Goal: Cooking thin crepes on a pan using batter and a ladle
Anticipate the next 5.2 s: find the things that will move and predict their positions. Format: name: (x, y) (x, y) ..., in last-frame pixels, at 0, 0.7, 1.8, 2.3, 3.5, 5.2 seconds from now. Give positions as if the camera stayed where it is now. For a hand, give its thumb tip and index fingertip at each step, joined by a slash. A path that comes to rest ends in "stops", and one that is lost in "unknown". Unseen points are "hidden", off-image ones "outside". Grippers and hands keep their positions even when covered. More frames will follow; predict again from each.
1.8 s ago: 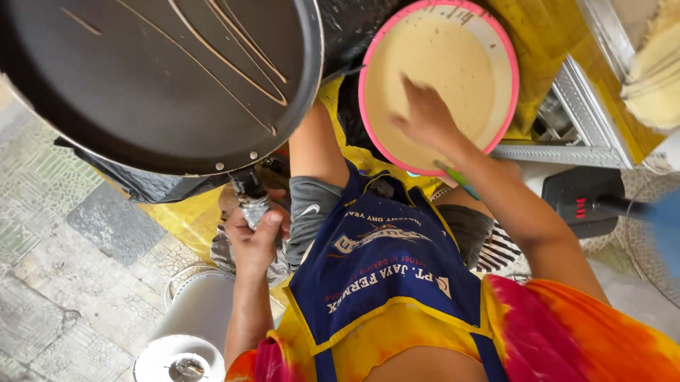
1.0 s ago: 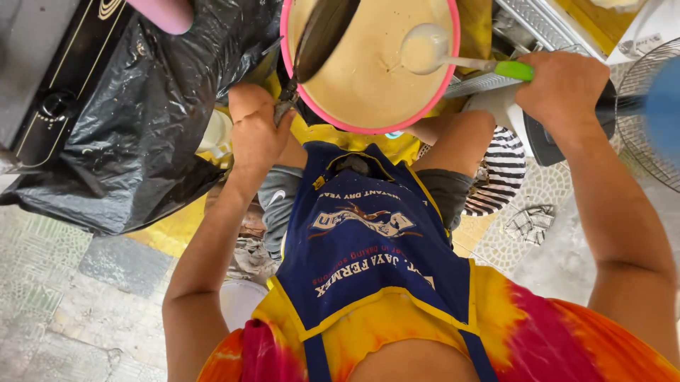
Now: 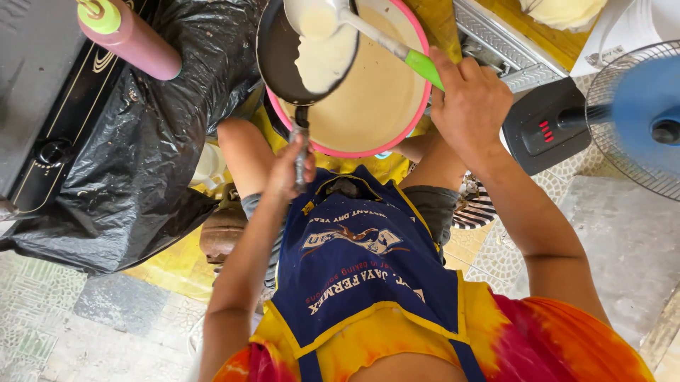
black frying pan with wrapped handle: (306, 45) (368, 80) (320, 50) (365, 82) hidden hidden
ladle with green handle: (374, 34) (404, 62) (434, 80) (398, 128) hidden (406, 136)
left hand: (302, 137)/(310, 149) (343, 136)/(334, 151) (296, 139)/(273, 145) (291, 138)/(289, 137) (126, 132)/(139, 132) (240, 131)/(233, 126)
right hand: (446, 89)/(435, 50) (445, 114)/(451, 89) (462, 126)/(470, 111) (422, 147)/(425, 134) outside outside

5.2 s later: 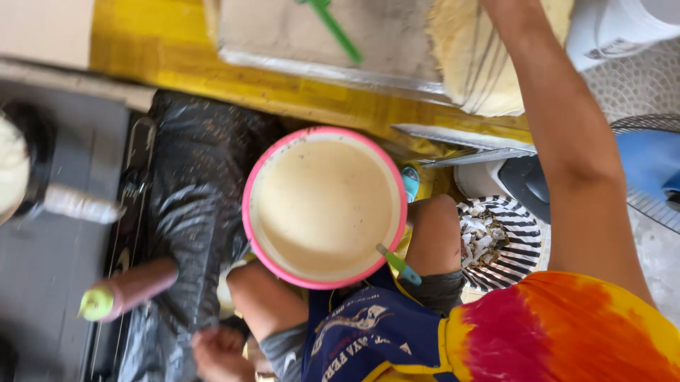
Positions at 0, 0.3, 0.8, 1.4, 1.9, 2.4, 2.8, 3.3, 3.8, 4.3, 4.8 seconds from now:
black frying pan with wrapped handle: hidden (122, 241) outside (285, 289) (303, 275) (122, 367) outside (277, 296) (279, 243) (263, 265) (253, 261)
ladle with green handle: (391, 259) (391, 259) (391, 259) (391, 259) (391, 259) (391, 259) (388, 253) (384, 246) (410, 219) (331, 250) (291, 262)
squeeze bottle with lime cap: (130, 289) (130, 289) (131, 286) (306, 297) (380, 324) (194, 308) (125, 323) stops
left hand: (238, 323)/(231, 321) (296, 306)/(259, 284) outside (307, 358)/(303, 377) (321, 350)/(320, 362) outside outside (298, 372)/outside (274, 312)/(253, 322) (264, 314)/(272, 332) (280, 327)/(296, 328)
right hand: outside (288, 236)/(276, 252) (139, 309)/(126, 256) (318, 308)/(315, 261) (367, 324)/(382, 275) (200, 290)/(193, 264) (184, 313)/(159, 270) (395, 264)/(400, 264) (465, 246)/(448, 220) (404, 289)/(376, 279) (368, 309)/(340, 301)

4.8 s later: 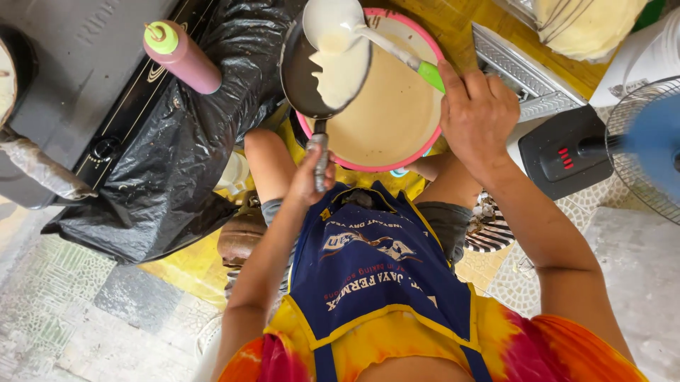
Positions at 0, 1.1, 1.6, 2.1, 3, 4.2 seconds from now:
black frying pan with wrapped handle: (325, 64) (392, 80) (411, 82) (398, 79) (372, 77) (335, 64)
ladle with green handle: (387, 45) (451, 73) (443, 58) (456, 50) (456, 62) (432, 153)
left hand: (320, 145)/(330, 157) (361, 169)/(353, 174) (367, 173)/(363, 179) (357, 173)/(347, 181) (336, 157)/(318, 157) (331, 150)/(324, 157)
right hand: (461, 82)/(442, 62) (498, 131)/(500, 105) (489, 122)/(490, 94) (503, 121)/(504, 89) (486, 117)/(497, 94) (355, 79)/(358, 72)

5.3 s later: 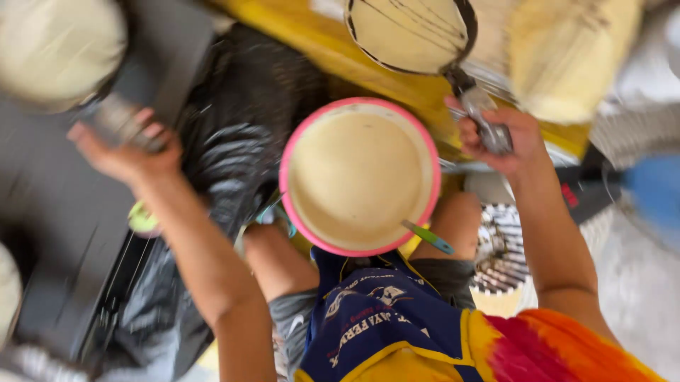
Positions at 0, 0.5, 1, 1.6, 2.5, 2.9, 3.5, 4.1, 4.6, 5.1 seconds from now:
black frying pan with wrapped handle: (53, 42) (84, 36) (115, 29) hidden hidden hidden hidden hidden hidden hidden
black frying pan with wrapped handle: (410, 23) hidden hidden (97, 240) (365, 225) (368, 221) (174, 265) (244, 222) (411, 141) (568, 260)
squeeze bottle with lime cap: (147, 218) (147, 218) (147, 218) (239, 216) (392, 213) (442, 245) (279, 178) (207, 165) stops
green plastic spatula: outside outside outside outside hidden hidden hidden hidden hidden (506, 229)
left hand: (76, 128)/(127, 112) (139, 134)/(173, 102) (298, 184)/(314, 177) (244, 324)/(232, 314) (350, 297)/(339, 309) (356, 297)/(345, 308) (246, 354)/(237, 376) (287, 340)/(275, 354) (382, 228)/(370, 233) (517, 297)/(490, 283)

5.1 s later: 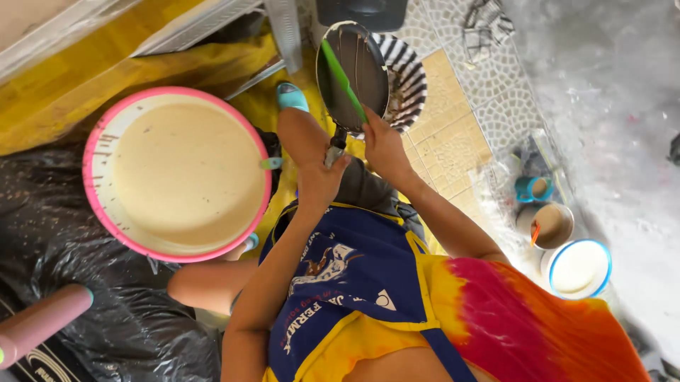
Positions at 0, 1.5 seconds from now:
green plastic spatula: (343, 81) (435, 79)
right hand: (364, 125)/(360, 106) (437, 124)/(441, 107)

